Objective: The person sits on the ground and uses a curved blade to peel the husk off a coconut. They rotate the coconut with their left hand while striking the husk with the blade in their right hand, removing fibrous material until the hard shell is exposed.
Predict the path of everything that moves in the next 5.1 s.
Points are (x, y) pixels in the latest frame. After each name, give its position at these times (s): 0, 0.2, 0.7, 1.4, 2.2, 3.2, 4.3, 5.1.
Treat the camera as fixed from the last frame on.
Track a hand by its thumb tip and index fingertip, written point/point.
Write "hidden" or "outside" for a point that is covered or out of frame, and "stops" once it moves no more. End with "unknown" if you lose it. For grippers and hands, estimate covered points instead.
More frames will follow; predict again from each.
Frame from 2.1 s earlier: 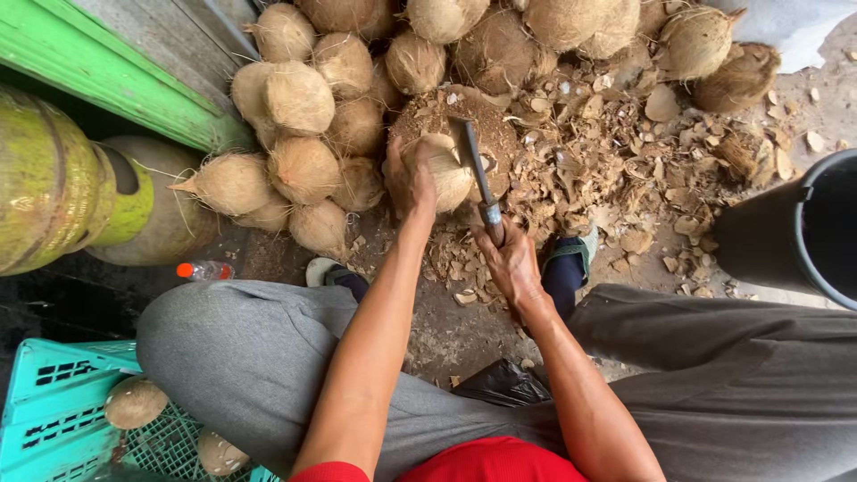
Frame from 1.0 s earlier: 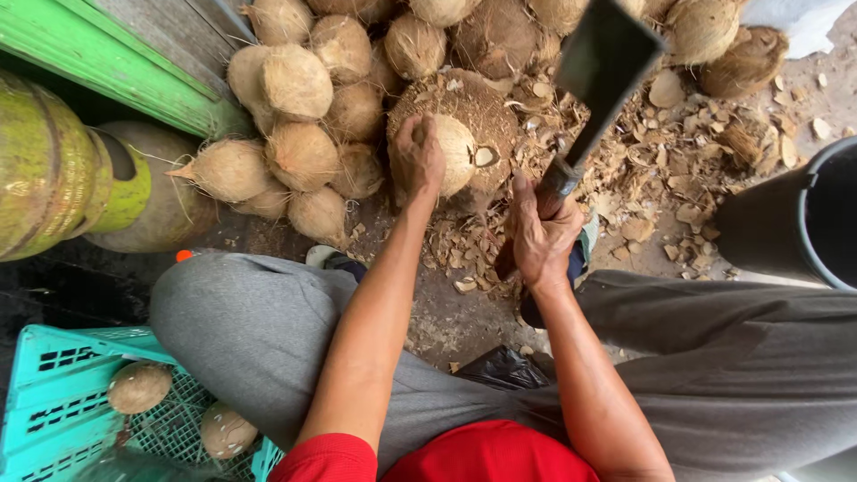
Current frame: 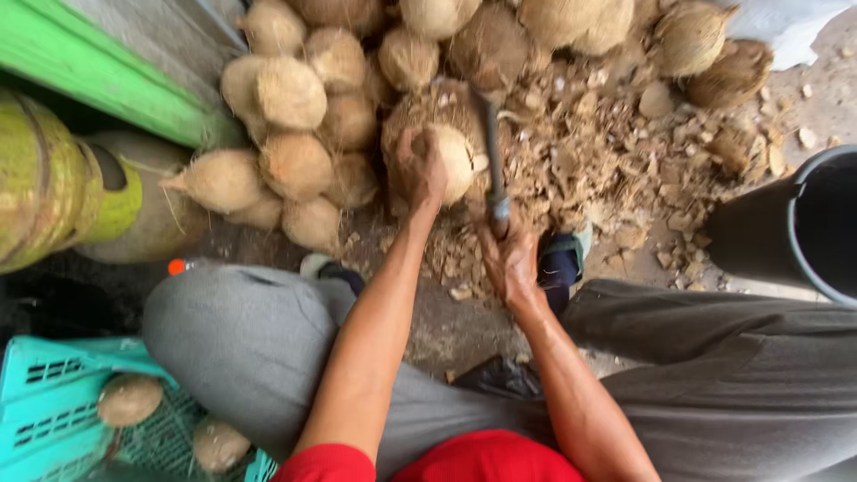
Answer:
cleaver with wooden handle: (497, 190) (490, 194) (517, 187) (533, 187) (483, 193) (495, 198) (507, 192) (515, 176)
left hand: (432, 130)/(430, 145) (437, 126)/(433, 133) (442, 139)/(419, 134) (422, 142)/(424, 136) (431, 142)/(429, 145) (412, 126)/(415, 138) (422, 130)/(427, 147) (441, 134)/(422, 143)

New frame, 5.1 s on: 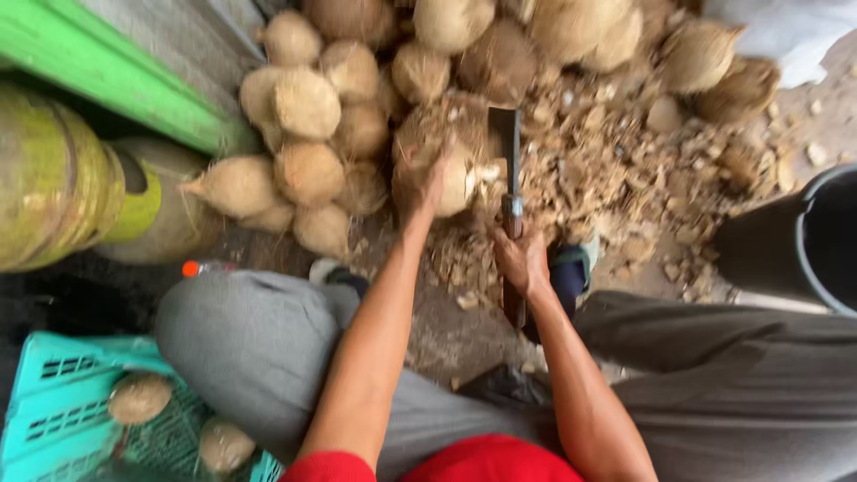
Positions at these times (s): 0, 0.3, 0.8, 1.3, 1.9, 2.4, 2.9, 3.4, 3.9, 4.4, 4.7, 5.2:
pale coconut with cracked shell: (439, 177) (434, 180) (434, 184) (438, 182) (440, 189) (436, 183) (433, 179) (437, 184) (443, 188) (447, 180) (445, 186) (430, 202)
cleaver with wooden handle: (513, 194) (490, 213) (493, 206) (529, 193) (503, 210) (497, 216) (493, 210) (504, 201) (514, 204) (496, 203) (502, 210) (487, 230)
left hand: (442, 154)/(424, 162) (439, 159)/(428, 159) (425, 144)/(431, 162) (425, 152)/(427, 165) (428, 161)/(426, 171) (423, 153)/(425, 154) (423, 152)/(432, 161) (427, 153)/(433, 160) (440, 157)/(439, 160) (449, 161)/(437, 158) (443, 165)/(438, 159) (433, 165)/(424, 172)
right hand: (487, 225)/(497, 245) (476, 249)/(489, 265) (478, 238)/(487, 258) (488, 235)/(493, 253) (486, 238)/(491, 251) (479, 247)/(496, 268) (480, 235)/(488, 259) (486, 232)/(495, 256) (488, 226)/(498, 251) (486, 234)/(492, 254) (485, 243)/(501, 256) (478, 255)/(493, 270)

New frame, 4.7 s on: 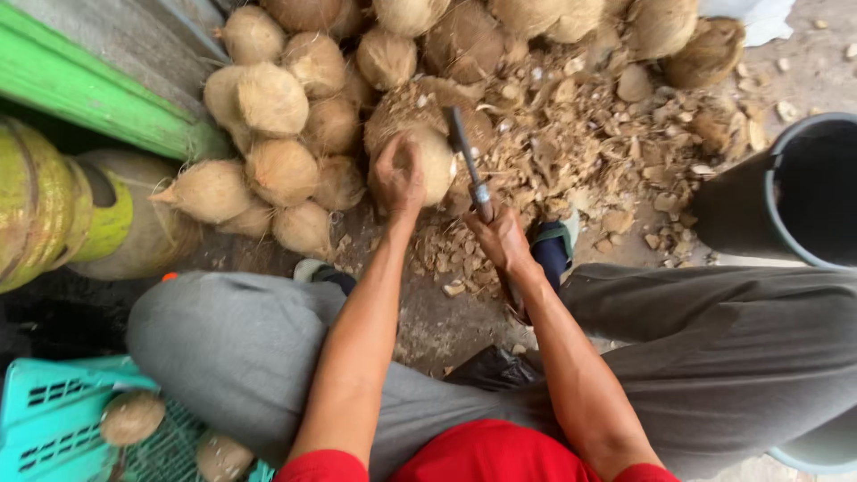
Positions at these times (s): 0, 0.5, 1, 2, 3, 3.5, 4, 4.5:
pale coconut with cracked shell: (419, 166) (405, 183) (408, 165) (404, 167) (409, 183) (406, 174) (398, 178) (405, 177)
cleaver with wooden handle: (478, 185) (466, 207) (506, 158) (466, 183) (503, 186) (463, 191) (458, 213) (502, 177)
left hand: (414, 144)/(410, 138) (404, 145)/(396, 154) (406, 142)/(399, 149) (413, 144)/(394, 149) (406, 144)/(398, 143) (402, 143)/(397, 144) (395, 149)/(380, 150) (401, 146)/(392, 166)
right hand: (464, 220)/(482, 232) (458, 233)/(474, 247) (471, 203)/(474, 218) (457, 222)/(474, 241) (466, 215)/(478, 235) (455, 216)/(467, 238) (450, 234)/(461, 253) (470, 214)/(480, 234)

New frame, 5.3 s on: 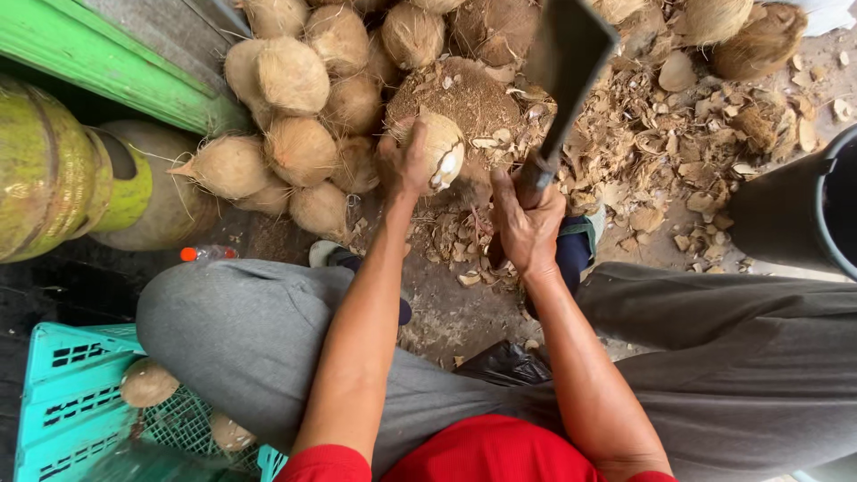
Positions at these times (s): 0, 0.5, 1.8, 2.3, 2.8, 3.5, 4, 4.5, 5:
pale coconut with cracked shell: (427, 151) (428, 162) (434, 154) (431, 155) (432, 162) (424, 152) (430, 149) (423, 159) (431, 170)
cleaver with wooden handle: (549, 150) (480, 185) (547, 151) (485, 180) (484, 189) (502, 163) (551, 142) (487, 178) (485, 192)
left hand: (414, 128)/(416, 153) (419, 131)/(410, 154) (424, 131)/(419, 120) (429, 129)/(424, 126) (432, 143)/(422, 124) (416, 114)/(414, 122) (413, 131)/(411, 126) (412, 125)/(417, 125) (417, 127)/(415, 135)
right hand: (490, 192)/(495, 212) (480, 212)/(481, 219) (492, 192)/(501, 215) (480, 202)/(484, 221) (479, 209)/(485, 226) (484, 202)/(496, 224) (492, 190)/(498, 212) (477, 202)/(478, 214) (476, 209)/(485, 228)

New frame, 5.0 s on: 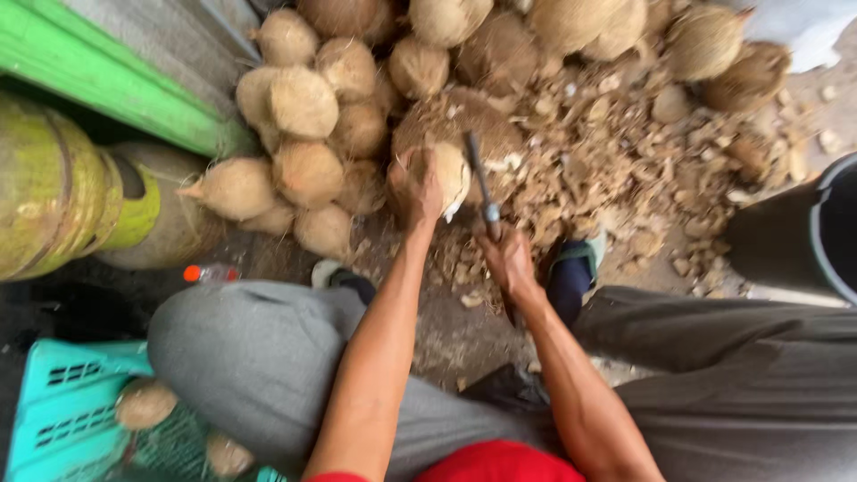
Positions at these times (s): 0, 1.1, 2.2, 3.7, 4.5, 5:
pale coconut with cracked shell: (434, 179) (436, 174) (430, 166) (417, 168) (419, 167) (437, 159)
cleaver with wooden handle: (487, 201) (492, 203) (487, 185) (494, 181) (481, 179) (493, 181)
left hand: (420, 137)/(418, 145) (441, 158)/(425, 143) (432, 144)/(413, 131) (412, 133)/(405, 135) (419, 135)/(408, 136) (428, 142)/(405, 147)

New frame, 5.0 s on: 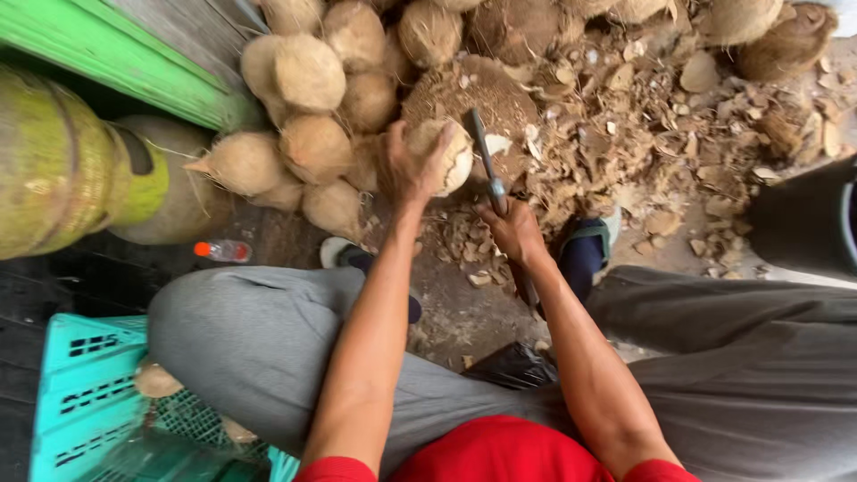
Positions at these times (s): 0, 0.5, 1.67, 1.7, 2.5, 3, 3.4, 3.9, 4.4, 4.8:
pale coconut with cracked shell: (437, 157) (439, 160) (433, 158) (427, 156) (428, 164) (432, 163) (436, 162) (441, 153) (431, 156) (419, 158)
cleaver with wooden handle: (493, 179) (499, 178) (488, 179) (483, 182) (491, 187) (516, 166) (498, 182) (494, 188) (497, 185) (480, 193)
left hand: (427, 141)/(405, 145) (438, 134)/(418, 128) (431, 129)/(415, 127) (431, 130)/(416, 128) (412, 130)/(409, 127) (428, 139)/(414, 130) (427, 140)/(414, 132) (432, 137)/(419, 130) (426, 129)/(415, 128) (398, 132)/(391, 136)
right hand: (474, 212)/(489, 230) (484, 208)/(496, 227) (473, 209)/(480, 229) (472, 210)/(482, 231) (480, 211)/(490, 229) (486, 196)/(496, 220) (482, 209)/(490, 229) (480, 215)/(494, 232) (481, 210)/(488, 225) (473, 225)/(482, 241)

